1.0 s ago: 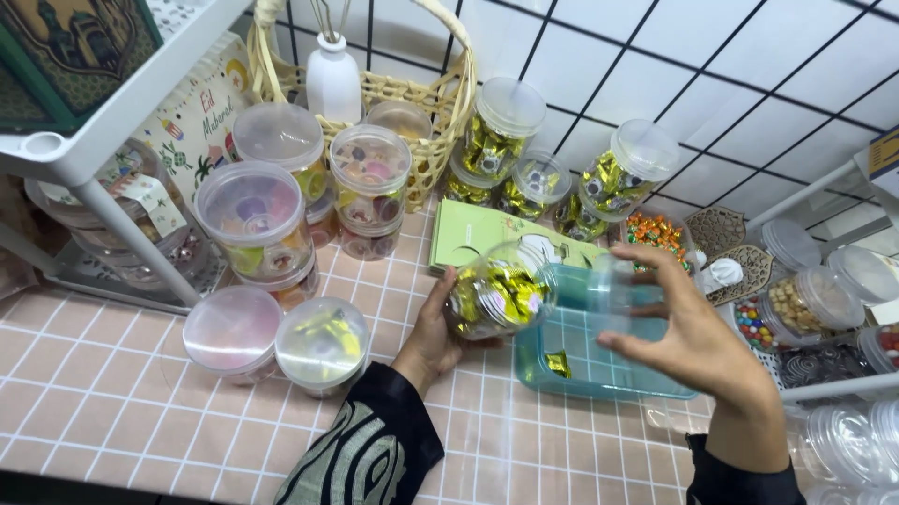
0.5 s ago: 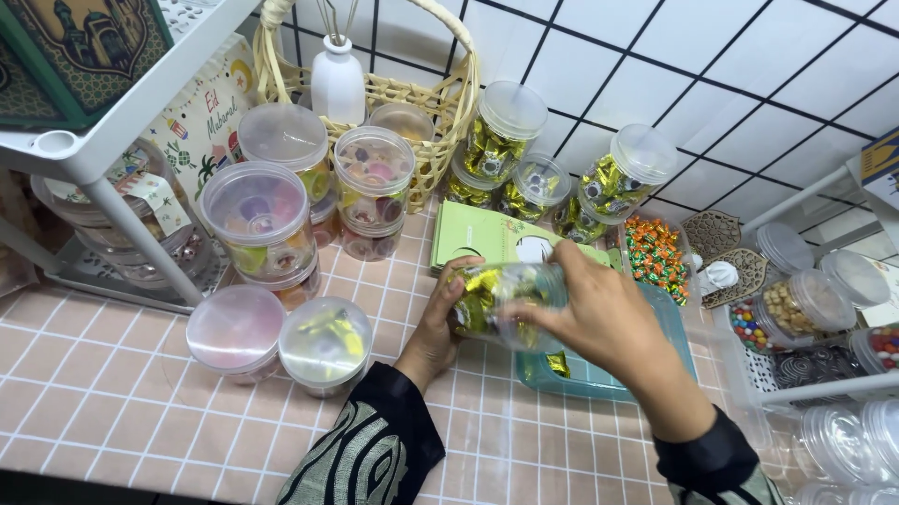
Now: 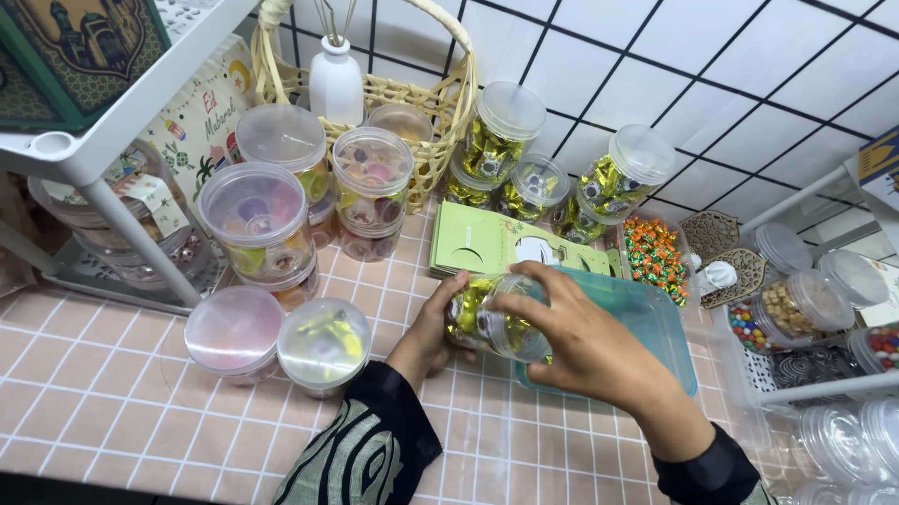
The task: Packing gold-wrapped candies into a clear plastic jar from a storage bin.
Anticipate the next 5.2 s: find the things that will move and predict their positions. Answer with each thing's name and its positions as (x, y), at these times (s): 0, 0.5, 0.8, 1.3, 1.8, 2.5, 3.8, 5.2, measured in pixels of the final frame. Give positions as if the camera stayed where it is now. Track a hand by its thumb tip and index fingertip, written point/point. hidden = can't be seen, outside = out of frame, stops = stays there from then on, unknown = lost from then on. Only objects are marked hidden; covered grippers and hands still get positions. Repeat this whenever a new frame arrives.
clear jar of gold candies: (492, 314) (491, 313) (498, 310) (496, 298) (496, 259) (359, 266) stops
clear plastic jar lid: (524, 320) (523, 318) (533, 315) (525, 299) (532, 263) (359, 260) stops
gold candy jar with frosted lid: (532, 191) (532, 191) (532, 191) (532, 191) (532, 191) (532, 191) (536, 185) (463, 271)
left hand: (462, 264)/(492, 297) (458, 270)/(483, 270) (460, 277)/(483, 267) (444, 277)/(464, 260) (417, 270)/(445, 243) (460, 277)/(467, 267) (463, 286)/(464, 280) (409, 256)/(475, 276)
right hand: (539, 362)/(485, 295) (517, 366)/(500, 266) (517, 363)/(507, 275) (513, 350)/(498, 258) (512, 303)/(528, 202) (375, 311)/(366, 241) (514, 204)/(554, 163) (550, 237)/(551, 236)

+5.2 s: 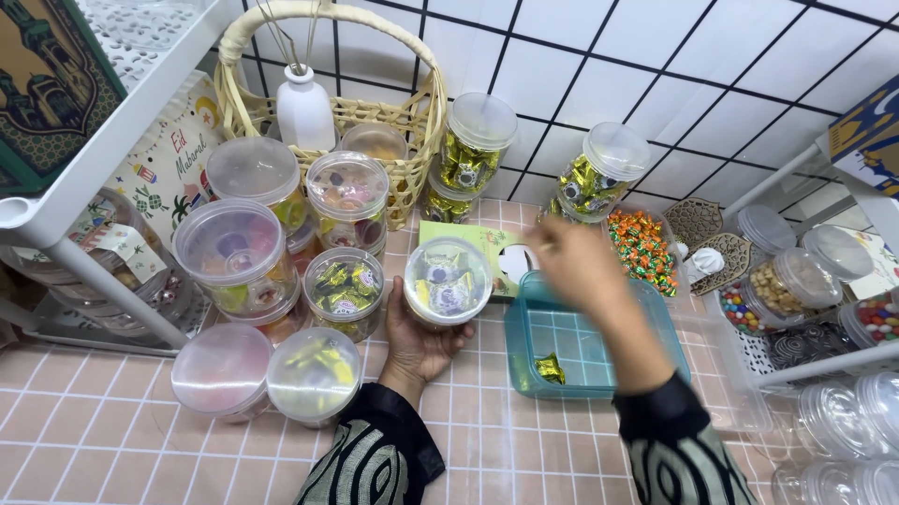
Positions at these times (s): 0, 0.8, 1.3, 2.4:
right hand: (527, 242)/(530, 241) (589, 185)/(632, 179) (548, 221)/(546, 202) (465, 221)/(439, 199)

